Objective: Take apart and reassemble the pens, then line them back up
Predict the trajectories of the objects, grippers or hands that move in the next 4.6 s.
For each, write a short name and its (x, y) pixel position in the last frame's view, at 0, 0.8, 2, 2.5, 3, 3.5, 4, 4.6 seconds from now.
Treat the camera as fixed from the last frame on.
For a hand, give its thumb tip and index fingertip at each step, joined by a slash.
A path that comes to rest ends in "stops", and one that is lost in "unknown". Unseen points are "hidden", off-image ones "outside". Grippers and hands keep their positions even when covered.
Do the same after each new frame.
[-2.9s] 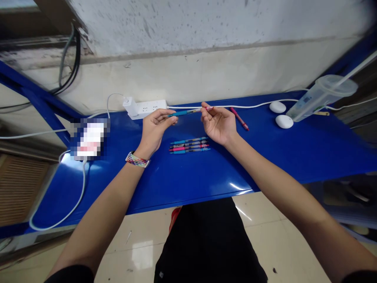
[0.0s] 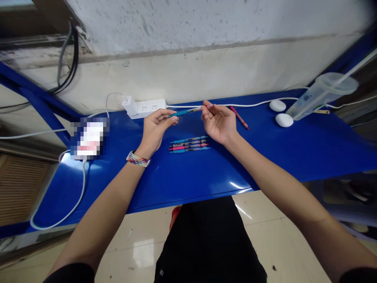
blue pen with pink clicker: (191, 111) (190, 110) (189, 138) (186, 137) stops
left hand: (180, 118)/(175, 114) (178, 118)/(174, 114) (180, 137)/(181, 139) (183, 126)/(186, 128) (178, 124)/(182, 129) (178, 124)/(182, 128) (177, 125)/(181, 128) (175, 122)/(180, 126)
right hand: (211, 105)/(206, 100) (210, 99)/(201, 103) (201, 134)/(196, 136) (197, 123)/(192, 124) (196, 125)/(191, 126) (195, 126)/(191, 130) (194, 128)/(191, 132) (187, 152)/(187, 154)

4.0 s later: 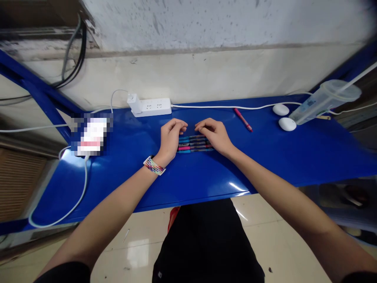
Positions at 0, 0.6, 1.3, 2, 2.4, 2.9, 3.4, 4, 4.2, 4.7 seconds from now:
blue pen with blue clicker: (193, 151) (193, 151) (192, 151) (193, 120) (192, 119) (192, 114) (192, 115) (192, 111) stops
left hand: (183, 124)/(187, 127) (181, 121)/(185, 125) (181, 122)/(186, 126) (188, 119)/(189, 122) (186, 116)/(184, 125) (188, 118)/(182, 115) (174, 106)/(175, 122) (175, 112)/(171, 111) (175, 109)/(170, 114) (172, 105)/(170, 118)
right hand: (199, 129)/(196, 132) (192, 152)/(192, 154) (193, 153)/(196, 154) (205, 120)/(207, 123) (205, 117)/(206, 117) (208, 114)/(207, 113) (208, 115)/(207, 112) (215, 113)/(213, 110) (217, 111)/(215, 109) (218, 111)/(217, 108)

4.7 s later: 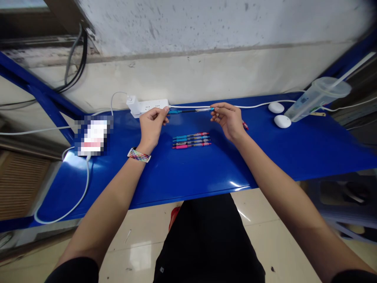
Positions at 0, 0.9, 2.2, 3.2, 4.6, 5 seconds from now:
left hand: (169, 105)/(167, 118) (170, 112)/(170, 110) (169, 112)/(169, 108) (178, 112)/(177, 125) (179, 116)/(179, 115) (180, 116)/(177, 111)
right hand: (214, 110)/(212, 107) (216, 109)/(214, 107) (217, 106)/(216, 105) (207, 113)/(206, 111) (206, 113)/(204, 111) (212, 106)/(199, 107)

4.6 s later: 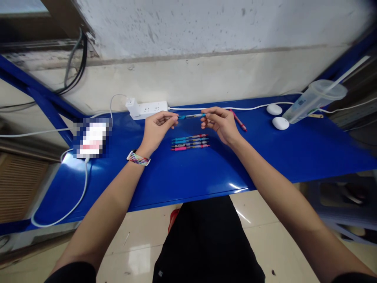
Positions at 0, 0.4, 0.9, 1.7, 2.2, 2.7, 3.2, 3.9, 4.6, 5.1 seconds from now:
right hand: (205, 115)/(203, 113) (211, 109)/(198, 110) (209, 110)/(201, 111) (211, 110)/(201, 112) (213, 109)/(203, 112) (214, 111)/(209, 106) (215, 110)/(205, 109) (214, 111)/(209, 107) (215, 108)/(205, 108) (214, 107)/(205, 109)

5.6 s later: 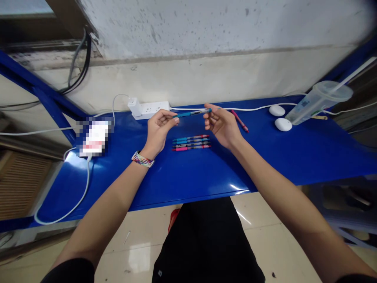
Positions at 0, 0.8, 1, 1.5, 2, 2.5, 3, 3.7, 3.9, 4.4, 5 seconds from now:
blue pen with blue clicker: (193, 112) (191, 134) stops
pen with pink grip: (192, 148) (192, 148) (192, 148) (192, 148) (192, 148) (191, 151) (192, 137) (191, 120) stops
left hand: (179, 120)/(175, 117) (183, 135)/(183, 135) (183, 135)/(184, 135) (182, 136)/(183, 137) (182, 135)/(183, 137) (181, 134)/(182, 137) (181, 121)/(186, 129) (182, 123)/(182, 121) (182, 123)/(183, 122) (178, 117)/(179, 133) (175, 113)/(176, 129)
right hand: (212, 107)/(206, 107) (205, 132)/(200, 134) (205, 132)/(201, 134) (207, 133)/(204, 135) (205, 133)/(203, 134) (190, 154)/(190, 151) (196, 139)/(196, 139) (206, 115)/(206, 117) (207, 118)/(207, 119) (206, 118)/(207, 117) (206, 118)/(207, 116)

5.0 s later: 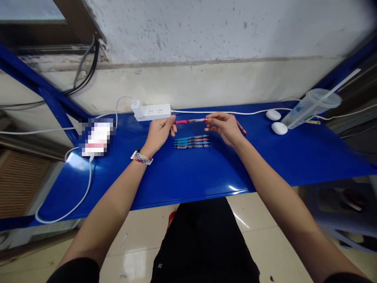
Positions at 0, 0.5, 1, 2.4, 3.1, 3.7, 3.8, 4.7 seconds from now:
pen with pink grip: (191, 121) (191, 116) (192, 115) (194, 113) (192, 120) stops
left hand: (177, 116)/(177, 131) (174, 115)/(173, 119) (172, 118)/(172, 113) (171, 117)/(172, 112) (177, 116)/(178, 127) (182, 124)/(181, 115) (181, 122)/(183, 118) (181, 122)/(183, 121)
right hand: (206, 120)/(208, 119) (210, 117)/(211, 116) (215, 115)/(216, 114) (219, 115)/(219, 112) (206, 121)/(207, 118) stops

